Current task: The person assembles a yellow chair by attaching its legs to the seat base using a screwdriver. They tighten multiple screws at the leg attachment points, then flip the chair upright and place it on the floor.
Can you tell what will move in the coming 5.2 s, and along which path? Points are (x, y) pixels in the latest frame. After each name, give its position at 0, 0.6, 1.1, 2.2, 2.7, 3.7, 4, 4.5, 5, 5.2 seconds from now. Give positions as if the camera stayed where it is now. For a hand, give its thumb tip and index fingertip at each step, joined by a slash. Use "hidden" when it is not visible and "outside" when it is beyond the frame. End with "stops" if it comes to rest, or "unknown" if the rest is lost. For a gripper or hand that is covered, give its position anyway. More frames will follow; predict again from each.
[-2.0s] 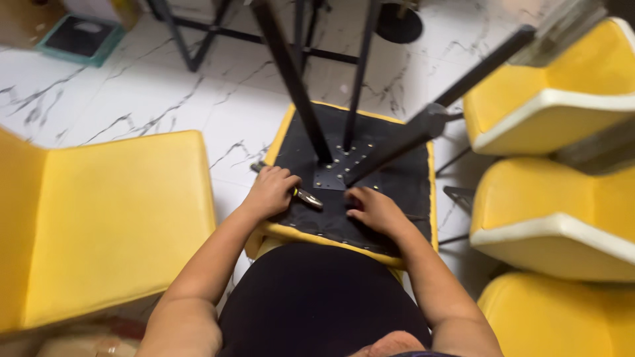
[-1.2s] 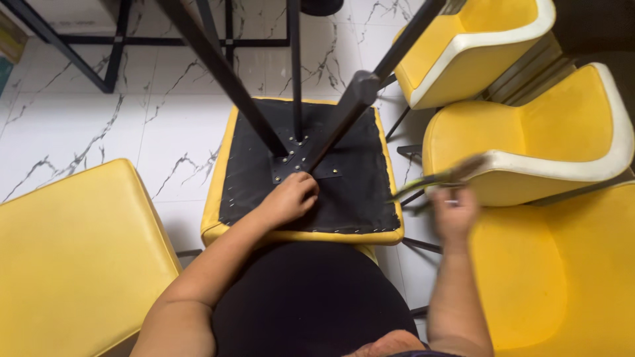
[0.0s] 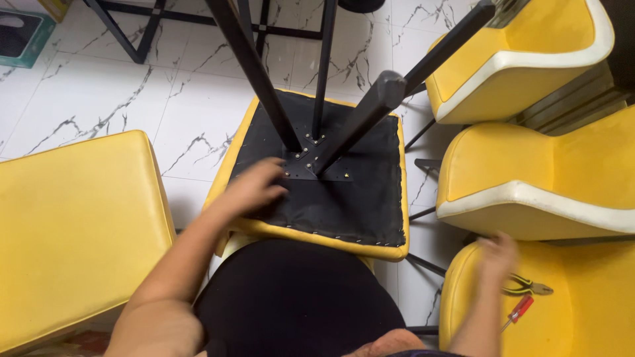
yellow square chair with black legs: (317, 178) (286, 176) (250, 129) outside outside outside outside outside outside outside
left hand: (278, 190)/(277, 176) (225, 251)/(232, 223) (204, 219)/(194, 203) (193, 18)/outside (225, 67)/(184, 47) outside outside outside outside outside
right hand: (486, 239)/(500, 230) (394, 220)/(405, 191) (380, 172)/(386, 148) outside/(359, 4) outside (365, 93)/(356, 95) (372, 51)/(396, 46) (367, 16)/(399, 6) outside (368, 1)/outside

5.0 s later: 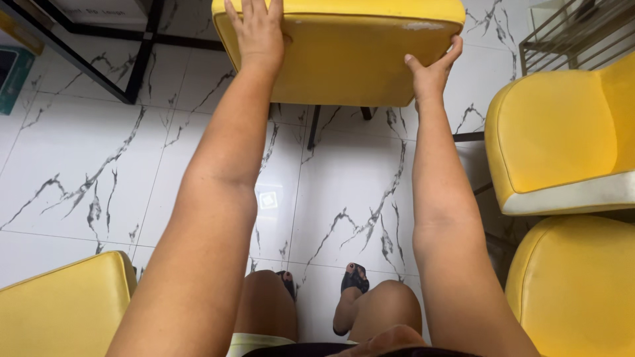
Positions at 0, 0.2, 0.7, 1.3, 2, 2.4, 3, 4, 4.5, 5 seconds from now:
yellow square chair with black legs: (339, 50) (346, 54) outside stops
yellow square chair with black legs: (60, 312) (60, 312) (60, 312) (60, 312) outside outside outside outside (53, 353) (36, 323)
left hand: (279, 40)/outside (285, 39)/outside (239, 131)/(211, 91) outside/(95, 342) outside (188, 293)/(165, 269) outside outside outside outside
right hand: (409, 60)/(456, 36) (412, 63)/(459, 36) (376, 150)/(390, 132) (333, 242)/(337, 226) (325, 231)/(332, 225) (300, 242)/(301, 232) (206, 279)/(213, 249) (208, 283)/(221, 272) (220, 242)/(216, 254) (260, 238)/(243, 229)

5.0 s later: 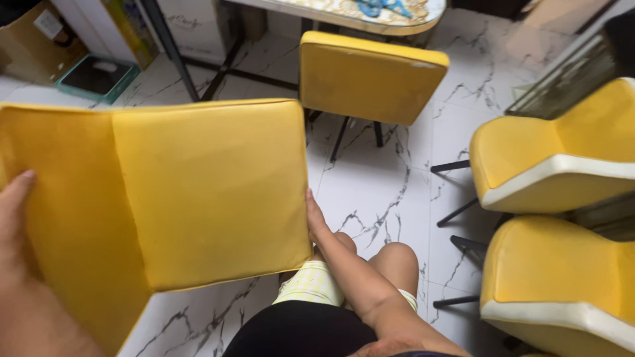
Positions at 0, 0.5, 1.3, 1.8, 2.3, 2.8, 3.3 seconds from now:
yellow square chair with black legs: (169, 203) (222, 187) (349, 270) (327, 338) outside (363, 334) (379, 329)
left hand: (61, 187)/(34, 180) (108, 247)/(36, 225) (133, 305)/(159, 283) (288, 190)/(269, 167) (334, 167)/(339, 178) (336, 162)/(338, 162) (367, 218)/(367, 213)
right hand: (309, 189)/(293, 191) (419, 218)/(404, 200) (521, 317)/(504, 300) (495, 321)/(468, 316) (493, 348)/(478, 336) (464, 311)/(456, 285) (445, 301)/(453, 282)

